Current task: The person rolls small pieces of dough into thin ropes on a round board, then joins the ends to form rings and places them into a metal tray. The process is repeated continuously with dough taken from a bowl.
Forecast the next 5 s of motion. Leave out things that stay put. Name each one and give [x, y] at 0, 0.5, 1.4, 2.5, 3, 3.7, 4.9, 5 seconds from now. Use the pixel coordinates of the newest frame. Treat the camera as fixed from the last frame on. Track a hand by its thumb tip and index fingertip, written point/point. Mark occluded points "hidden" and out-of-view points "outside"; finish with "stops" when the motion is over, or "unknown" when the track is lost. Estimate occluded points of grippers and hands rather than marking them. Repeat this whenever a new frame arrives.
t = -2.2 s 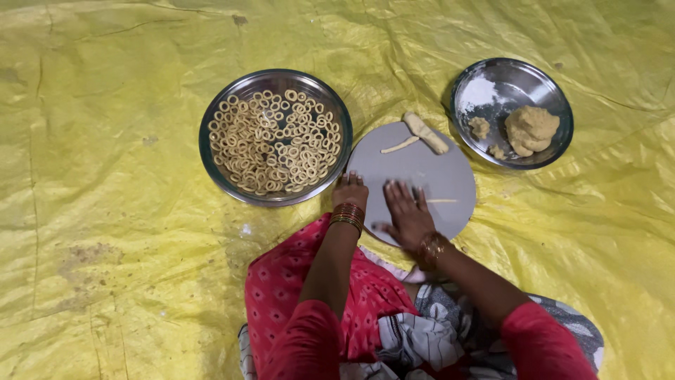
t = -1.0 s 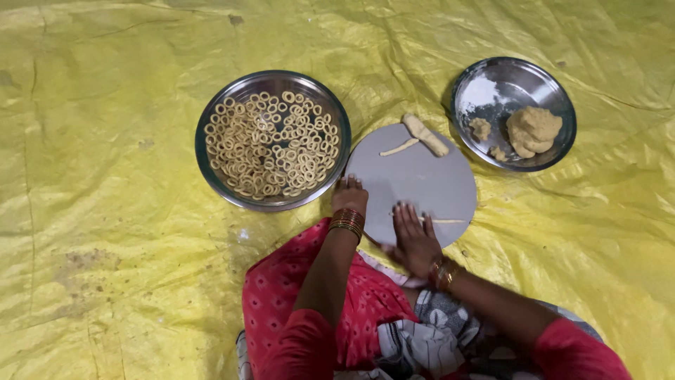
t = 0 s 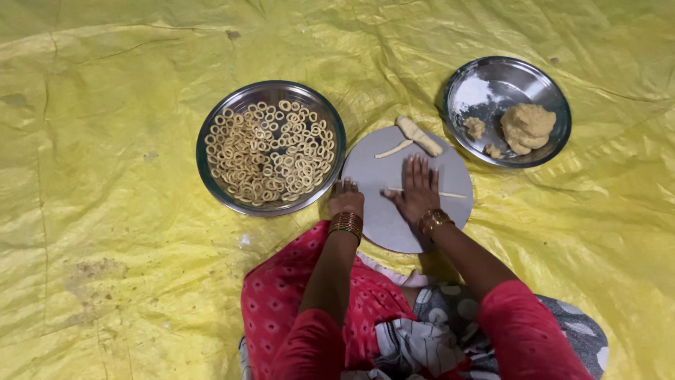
thin dough rope: [426, 192] [430, 203] [428, 196] [428, 207] [425, 213] [424, 217] [418, 190] [414, 207]
right hand: [387, 192]/[410, 158] [393, 215]/[411, 178] [407, 190]/[435, 158] [411, 218]/[436, 186] [408, 236]/[432, 200] [388, 211]/[383, 205] [408, 208]/[436, 176] [407, 240]/[431, 203]

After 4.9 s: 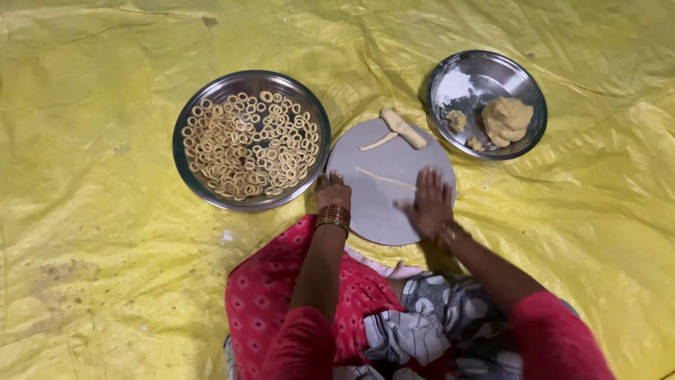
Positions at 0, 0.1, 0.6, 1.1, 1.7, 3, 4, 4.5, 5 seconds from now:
thin dough rope: [407, 185] [404, 201] [411, 182] [416, 172] [402, 207] [408, 192] [403, 205] stops
right hand: [398, 202]/[424, 171] [398, 233]/[419, 197] [409, 193]/[436, 165] [415, 178]/[443, 153] [436, 244]/[456, 207] [402, 203]/[425, 172] [393, 227]/[414, 193] [396, 235]/[417, 200] [383, 239]/[402, 202]

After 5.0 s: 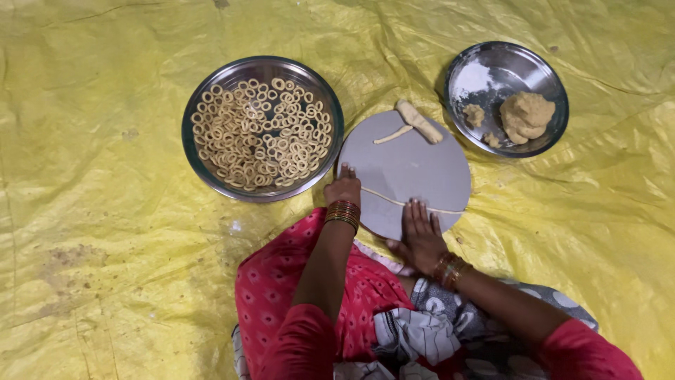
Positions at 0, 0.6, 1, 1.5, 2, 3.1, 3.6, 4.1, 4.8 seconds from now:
thin dough rope: [408, 205] [407, 205] [416, 192] [413, 196] [410, 207] [408, 200] [391, 209] [392, 212] [398, 211]
left hand: [347, 186]/[350, 167] [347, 186]/[350, 166] [347, 185]/[353, 166] [366, 195]/[358, 164] [303, 154]/[289, 136] [310, 152]/[295, 133] [343, 189]/[350, 181] [345, 190]/[339, 177] [378, 233]/[354, 194]
right hand: [388, 237]/[409, 200] [391, 236]/[414, 200] [391, 209]/[419, 176] [373, 208]/[396, 175] [365, 227]/[390, 194] [337, 205]/[358, 173] [432, 206]/[440, 189] [401, 218]/[400, 196] [417, 206]/[420, 189]

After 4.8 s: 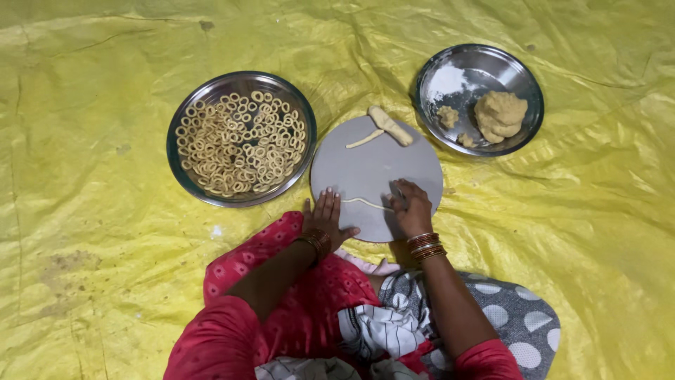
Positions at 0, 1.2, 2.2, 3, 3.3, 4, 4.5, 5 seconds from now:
thin dough rope: [378, 206] [378, 200] [382, 203] [384, 203] [397, 208] [398, 206] [397, 208] [398, 202]
small dough scrap: hidden hidden hidden hidden [343, 165] [349, 187] [345, 178] [345, 178]
left hand: [359, 227]/[336, 192] [340, 184]/[340, 172] [343, 194]/[342, 191] [357, 180]/[358, 176] [347, 167]/[347, 159] [349, 175]/[353, 163] [367, 204]/[366, 202] [367, 184]/[369, 189]
right hand: [394, 199]/[397, 183] [391, 203]/[387, 185] [404, 191]/[402, 179] [373, 206]/[372, 198] [375, 205]/[375, 199] [377, 201]/[374, 194] [381, 199]/[376, 193] [383, 200]/[383, 188]

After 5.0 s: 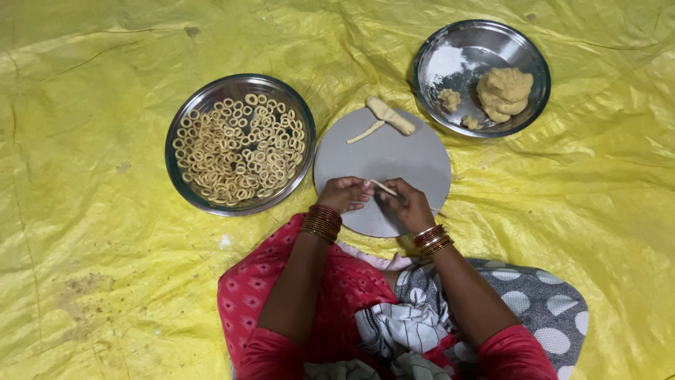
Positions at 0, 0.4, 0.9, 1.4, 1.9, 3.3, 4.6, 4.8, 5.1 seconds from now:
thin dough rope: [400, 197] [398, 198] [395, 200] [394, 200] [397, 193] [393, 201] [383, 201] stops
small dough ring: hidden hidden hidden hidden hidden [382, 186] [254, 124] [233, 114] hidden
left hand: [367, 182]/[370, 187] [366, 176]/[370, 179] [378, 189]/[376, 183] [369, 187]/[374, 190] [368, 180]/[370, 181] [375, 186]/[380, 187] [279, 132]/[279, 137] [248, 115]/[232, 115] [343, 174]/[342, 166]
right hand: [384, 197]/[383, 185] [384, 196]/[384, 185] [382, 195]/[378, 190] [384, 197]/[377, 192] [393, 190]/[388, 183] [395, 183]/[385, 179] [393, 191]/[389, 183] [391, 190]/[388, 183] [400, 182]/[398, 175]

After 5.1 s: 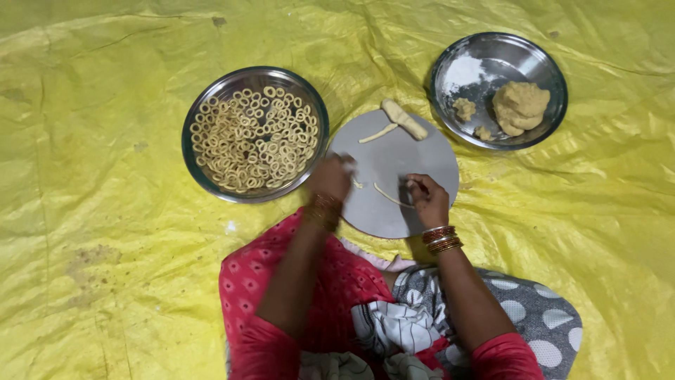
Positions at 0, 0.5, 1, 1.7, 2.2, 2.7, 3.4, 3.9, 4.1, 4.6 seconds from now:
thin dough rope: [392, 199] [391, 199] [393, 191] [401, 184] [399, 185] [402, 184] [403, 184] [397, 184] stops
small dough ring: hidden hidden hidden hidden hidden [392, 170] [391, 176] [287, 144] [274, 146] hidden
left hand: [354, 170]/[354, 162] [374, 191]/[374, 187] [378, 182]/[382, 175] [395, 180]/[404, 164] [390, 181]/[406, 158] [385, 170]/[376, 154] [390, 175]/[386, 157] [295, 140]/[272, 140] [281, 145]/[264, 143] [281, 149]/[271, 142]
right hand: [410, 183]/[409, 177] [398, 189]/[395, 182] [395, 198]/[395, 189] [402, 190]/[395, 188] [404, 193]/[397, 188] [407, 188]/[400, 177] [406, 189]/[403, 177] stops

